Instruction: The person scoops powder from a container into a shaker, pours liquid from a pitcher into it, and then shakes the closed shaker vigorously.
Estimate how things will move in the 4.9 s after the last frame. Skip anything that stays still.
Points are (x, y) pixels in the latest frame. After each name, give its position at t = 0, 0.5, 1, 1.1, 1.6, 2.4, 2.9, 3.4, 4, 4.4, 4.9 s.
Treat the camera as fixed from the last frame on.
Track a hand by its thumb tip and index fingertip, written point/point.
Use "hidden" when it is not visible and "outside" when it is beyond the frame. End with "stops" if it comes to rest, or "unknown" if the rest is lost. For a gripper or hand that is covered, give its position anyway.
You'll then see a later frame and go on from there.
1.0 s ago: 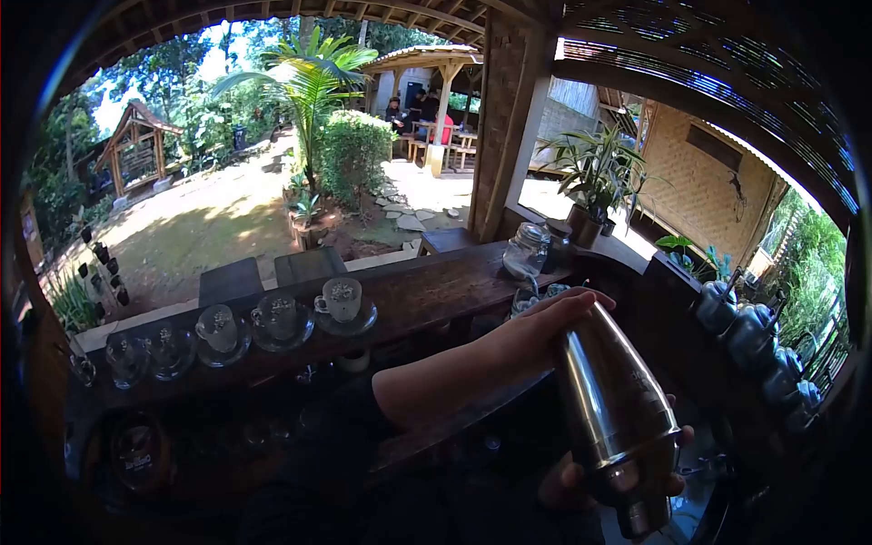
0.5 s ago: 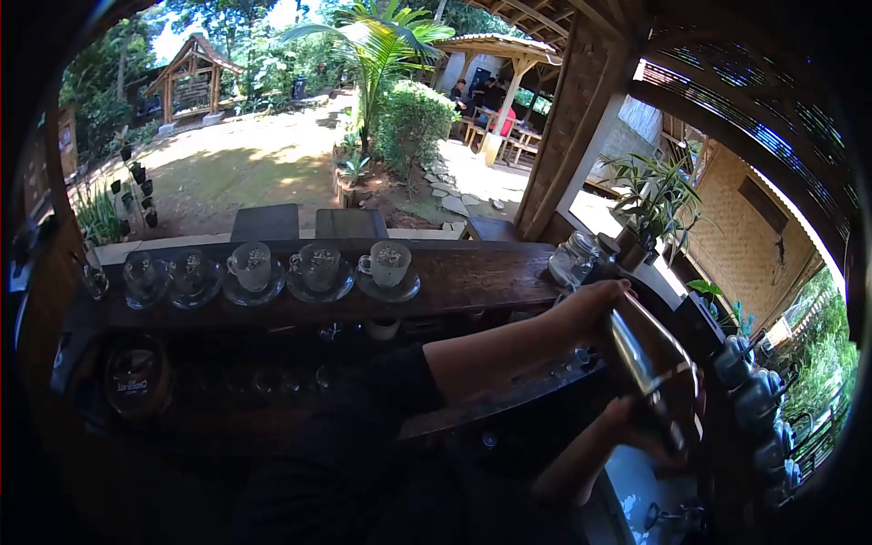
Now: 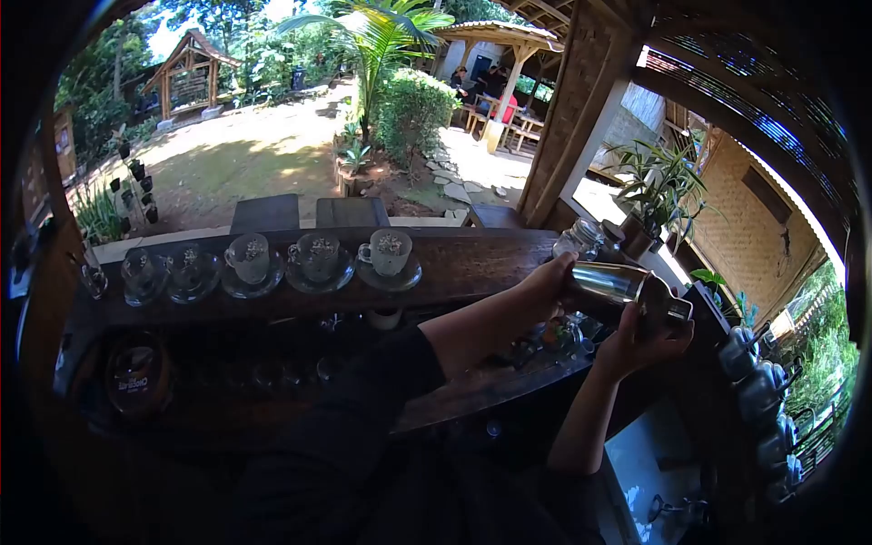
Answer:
stainless steel cocktail shaker: (629, 294) (622, 301) (622, 372) (623, 346) (618, 300) (630, 307) (638, 310) (658, 332) (587, 388) (394, 474) (222, 437)
left hand: (581, 265)/(595, 283) (572, 247)/(587, 258) (595, 259)/(615, 273) (588, 262)/(604, 275) (579, 273)/(592, 286) (587, 274)/(598, 286) (590, 276)/(595, 291) (608, 274)/(620, 282) (548, 281)/(577, 282) (306, 327)/(349, 325) (186, 356)/(186, 340)
right hand: (629, 312)/(687, 333) (598, 327)/(689, 335) (565, 409)/(674, 407) (577, 376)/(672, 404) (612, 304)/(673, 311) (625, 314)/(688, 319) (645, 316)/(690, 323) (638, 361)/(714, 362) (565, 433)/(643, 438) outside (267, 504)/outside

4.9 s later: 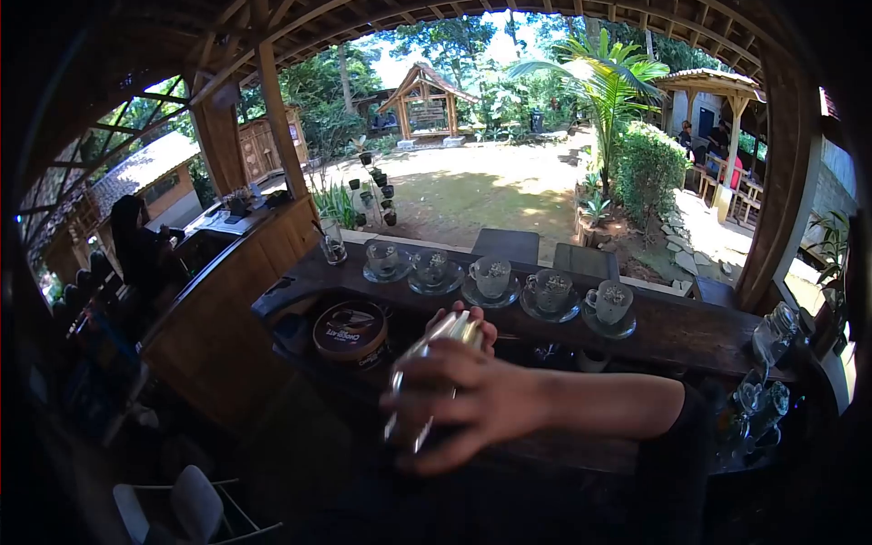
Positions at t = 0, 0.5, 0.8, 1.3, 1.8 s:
stainless steel cocktail shaker: (432, 377) (418, 309) (415, 372) (427, 301) (400, 356)
left hand: (424, 321)/(432, 309) (416, 328)/(432, 321) (420, 317)/(436, 306) (443, 318)/(441, 308) (410, 321)/(425, 305)
right hand: (438, 430)/(409, 448) (413, 367)/(388, 341) (423, 421)/(399, 435) (413, 357)/(400, 327) (402, 393)/(364, 393)

